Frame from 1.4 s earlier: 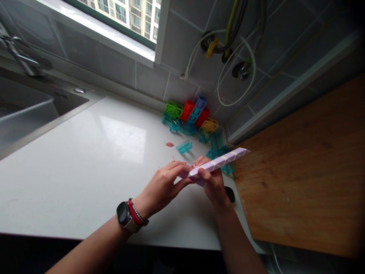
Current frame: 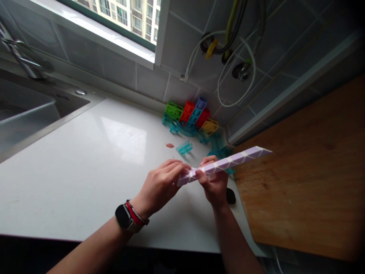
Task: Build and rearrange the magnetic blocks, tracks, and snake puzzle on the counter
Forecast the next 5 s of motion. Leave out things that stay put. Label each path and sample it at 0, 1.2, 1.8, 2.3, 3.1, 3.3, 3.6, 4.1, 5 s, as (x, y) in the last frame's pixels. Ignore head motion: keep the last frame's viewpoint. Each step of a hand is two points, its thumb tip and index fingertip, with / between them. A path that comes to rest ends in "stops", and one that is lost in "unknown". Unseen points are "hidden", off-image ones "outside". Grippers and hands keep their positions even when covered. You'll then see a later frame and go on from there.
purple snake puzzle: (214, 166) (194, 163) (195, 162) (188, 151) (196, 153) (200, 157) (195, 153) (184, 157) (184, 158)
left hand: (187, 178)/(189, 176) (191, 174)/(188, 165) (184, 163)/(186, 163) (178, 157)/(179, 156) (188, 171)/(180, 163) (189, 174)/(182, 166) (188, 169)/(180, 162) (182, 162)/(181, 158) (190, 170)/(187, 164)
right hand: (197, 171)/(201, 172) (196, 166)/(193, 165) (196, 165)/(193, 163) (191, 167)/(189, 162) (194, 164)/(196, 167) (194, 165)/(195, 164) (195, 163)/(198, 173) (192, 173)/(194, 170) (197, 171)/(194, 173)

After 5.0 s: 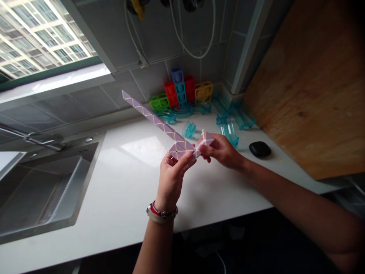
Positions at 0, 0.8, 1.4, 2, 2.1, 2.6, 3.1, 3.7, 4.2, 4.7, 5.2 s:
purple snake puzzle: (181, 145) (180, 144) (177, 146) (175, 146) (179, 153) hidden hidden hidden hidden hidden (192, 207)
left hand: (192, 153)/(190, 148) (187, 151)/(187, 148) (178, 148)/(181, 141) (179, 150)/(176, 141) (187, 157)/(184, 146) unknown
right hand: (199, 150)/(201, 152) (193, 160)/(194, 155) (196, 168)/(185, 165) (194, 159)/(191, 153) (197, 168)/(191, 160) unknown

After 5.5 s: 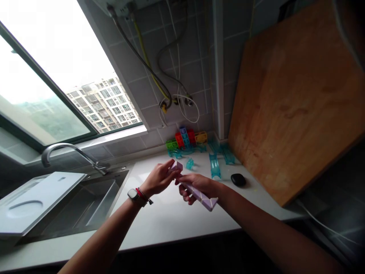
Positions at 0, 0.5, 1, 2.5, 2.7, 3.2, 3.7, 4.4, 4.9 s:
purple snake puzzle: (182, 178) (188, 164) (185, 172) (188, 183) (187, 186) (189, 184) (190, 178) (190, 181) (192, 185)
left hand: (181, 172)/(175, 174) (193, 160)/(189, 168) (188, 167)/(185, 176) (189, 188)/(188, 185) (189, 189)/(187, 188) (182, 189)/(187, 184) (191, 192)/(188, 194) (191, 187)/(190, 182) (193, 195)/(193, 195)
right hand: (176, 178)/(177, 184) (188, 179)/(186, 178) (185, 181)/(186, 185) (190, 175)/(187, 181) (188, 178)/(186, 186) (189, 180)/(193, 192) (191, 180)/(191, 186) (193, 174)/(197, 180) (197, 184)/(197, 184)

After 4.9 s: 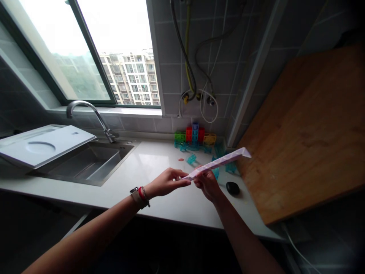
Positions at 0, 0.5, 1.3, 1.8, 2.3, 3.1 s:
purple snake puzzle: (192, 175) (187, 174) (182, 182) (165, 199) (174, 201) (162, 213)
left hand: (191, 184)/(190, 184) (186, 178)/(183, 178) (179, 181)/(182, 191) (160, 203)/(161, 211) (188, 188)/(187, 194) (185, 188)/(180, 199)
right hand: (197, 175)/(195, 177) (190, 178)/(192, 173) (200, 173)/(192, 169) (203, 167)/(199, 165) (188, 187)/(186, 179) (184, 195)/(187, 197)

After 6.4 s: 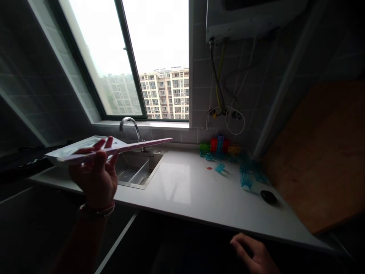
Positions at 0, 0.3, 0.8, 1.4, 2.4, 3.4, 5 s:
purple snake puzzle: (117, 150) (165, 172) (175, 183) (178, 173) stops
left hand: (110, 151)/(97, 148) (166, 178)/(159, 177) (172, 214)/(177, 196) (176, 200)/(182, 181) (219, 177)/(216, 182) (225, 179)/(222, 183) (233, 189)/(230, 191)

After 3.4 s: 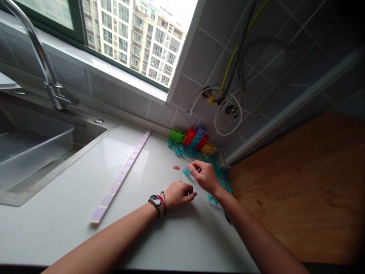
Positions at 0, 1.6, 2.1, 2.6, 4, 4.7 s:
curved teal track piece: (176, 148) (176, 148) (176, 148) (176, 148) (174, 146) (201, 191)
left hand: (195, 194)/(189, 199) (205, 216)/(199, 216) (202, 220)/(203, 211) (206, 217)/(200, 211) (195, 189)/(194, 195) (198, 186)/(197, 185)
right hand: (189, 165)/(189, 171) (189, 157)/(193, 157) (159, 220)/(156, 204) (169, 189)/(174, 198) (170, 151)/(174, 148) (211, 201)/(206, 195)

